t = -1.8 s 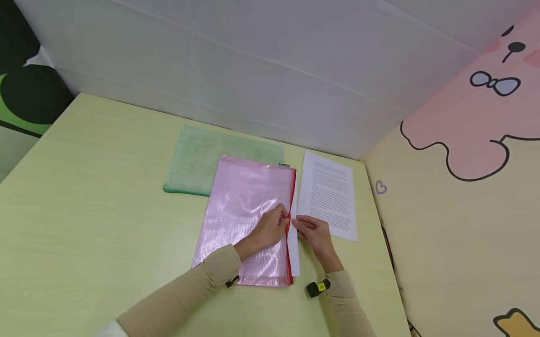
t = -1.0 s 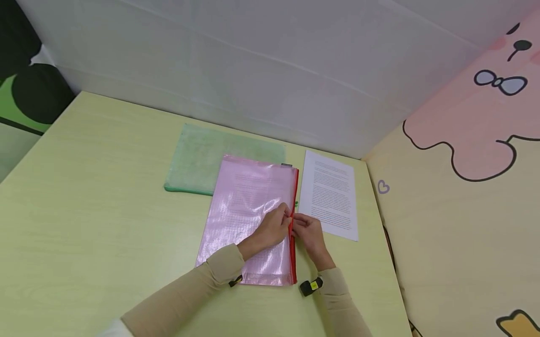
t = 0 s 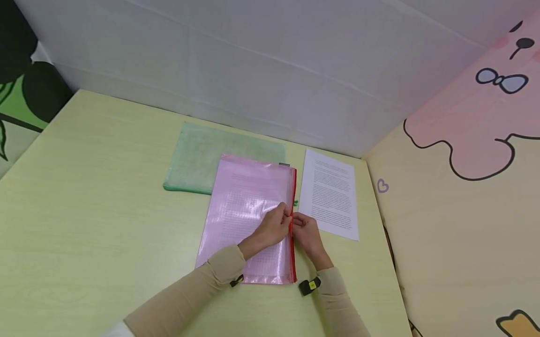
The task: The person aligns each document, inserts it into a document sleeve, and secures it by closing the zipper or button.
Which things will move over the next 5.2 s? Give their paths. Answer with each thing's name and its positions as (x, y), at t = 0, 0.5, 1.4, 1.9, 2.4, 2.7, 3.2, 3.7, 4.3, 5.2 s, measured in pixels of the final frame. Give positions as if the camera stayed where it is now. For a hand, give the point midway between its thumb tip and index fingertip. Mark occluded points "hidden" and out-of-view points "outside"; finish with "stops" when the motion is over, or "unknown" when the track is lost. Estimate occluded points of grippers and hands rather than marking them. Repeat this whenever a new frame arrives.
pink document sleeve with red zipper: (250, 219) (249, 220) (245, 212) (244, 211) (244, 211) (245, 211) (244, 209) stops
printed white paper sheet: (248, 218) (247, 219) (243, 212) (242, 211) (243, 211) (243, 211) (243, 209) stops
left hand: (282, 218) (283, 219) (279, 239) (273, 261) (276, 264) (274, 262) (271, 261) (266, 258) (266, 251) (268, 248)
right hand: (279, 220) (282, 223) (281, 238) (278, 248) (278, 249) (277, 245) (279, 239) (278, 237) (270, 248) (270, 247)

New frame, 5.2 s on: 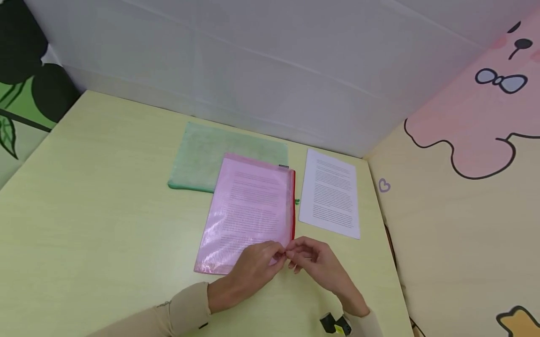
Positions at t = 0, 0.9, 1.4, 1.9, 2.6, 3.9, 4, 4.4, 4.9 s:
right hand: (279, 253) (277, 255) (280, 251) (280, 253) (283, 246) (286, 236) (286, 235) (288, 229) (289, 221)

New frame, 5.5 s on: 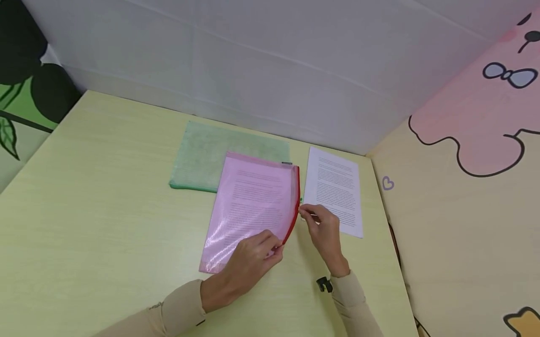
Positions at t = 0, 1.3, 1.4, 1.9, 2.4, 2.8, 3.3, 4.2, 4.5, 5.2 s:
pink document sleeve with red zipper: (253, 212) (257, 211) (257, 211) (257, 210) (257, 211) (261, 216) (262, 220) (266, 220) (265, 221) (268, 226)
printed white paper sheet: (251, 212) (256, 211) (255, 211) (255, 210) (256, 211) (259, 217) (260, 220) (264, 220) (264, 221) (266, 226)
left hand: (272, 246) (271, 249) (269, 250) (266, 251) (266, 254) (270, 264) (272, 271) (274, 274) (276, 272) (283, 272)
right hand: (293, 210) (298, 198) (298, 196) (299, 189) (302, 183) (306, 180) (311, 178) (312, 171) (311, 173) (307, 200)

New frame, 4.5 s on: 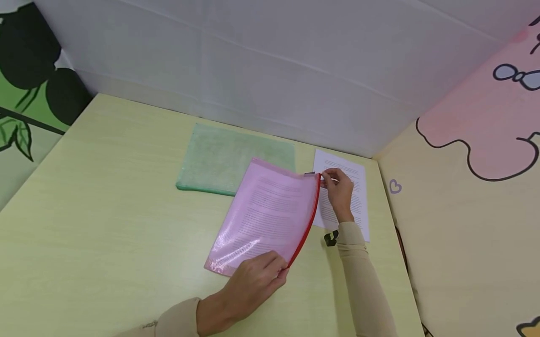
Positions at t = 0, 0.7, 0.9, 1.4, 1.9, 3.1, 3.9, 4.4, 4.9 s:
pink document sleeve with red zipper: (267, 219) (269, 223) (269, 224) (268, 225) (268, 225) (266, 226) (268, 226) (253, 206) (236, 190)
printed white paper sheet: (266, 219) (268, 223) (267, 224) (266, 225) (266, 225) (265, 226) (266, 226) (252, 206) (234, 190)
left hand: (276, 268) (282, 269) (287, 272) (291, 282) (284, 283) (223, 212) (224, 214) (209, 193) (190, 181)
right hand: (315, 173) (310, 200) (310, 208) (307, 221) (305, 227) (302, 233) (302, 231) (290, 211) (273, 197)

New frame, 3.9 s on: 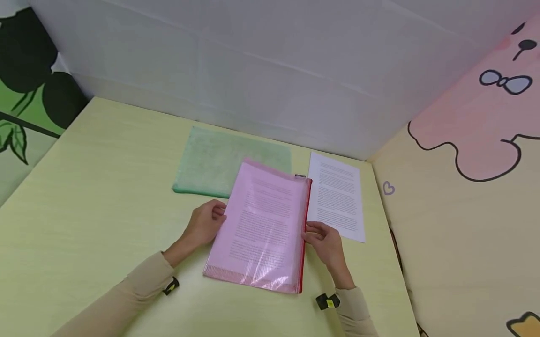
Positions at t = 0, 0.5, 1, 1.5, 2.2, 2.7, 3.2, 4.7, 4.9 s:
pink document sleeve with red zipper: (262, 224) (247, 203) (230, 187) (209, 184) (171, 172) (148, 164) (127, 164) (115, 163) (112, 163)
printed white paper sheet: (260, 224) (245, 203) (228, 187) (208, 184) (169, 172) (147, 164) (125, 164) (113, 163) (110, 163)
left hand: (219, 212) (204, 191) (186, 179) (161, 177) (118, 166) (93, 158) (67, 157) (53, 164) (51, 161)
right hand: (296, 229) (283, 210) (268, 196) (249, 188) (214, 174) (192, 166) (173, 163) (155, 168) (157, 168)

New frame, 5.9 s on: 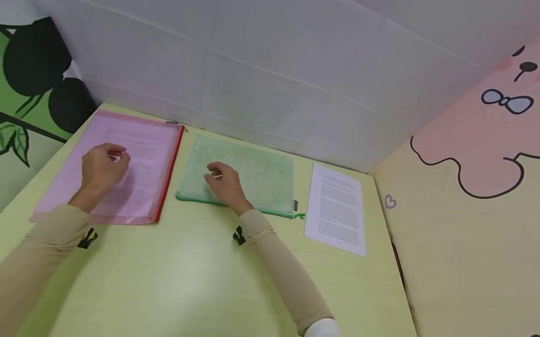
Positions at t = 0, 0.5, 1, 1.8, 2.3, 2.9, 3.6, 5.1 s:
green zippered document sleeve: (240, 175) (240, 175) (240, 175) (240, 175) (240, 175) (239, 170) (243, 170) (228, 189)
left hand: (118, 152) (146, 149) (168, 158) (179, 175) (177, 178) (175, 180) (179, 181) (191, 236)
right hand: (200, 171) (221, 169) (250, 172) (277, 189) (279, 195) (283, 193) (289, 189) (277, 171)

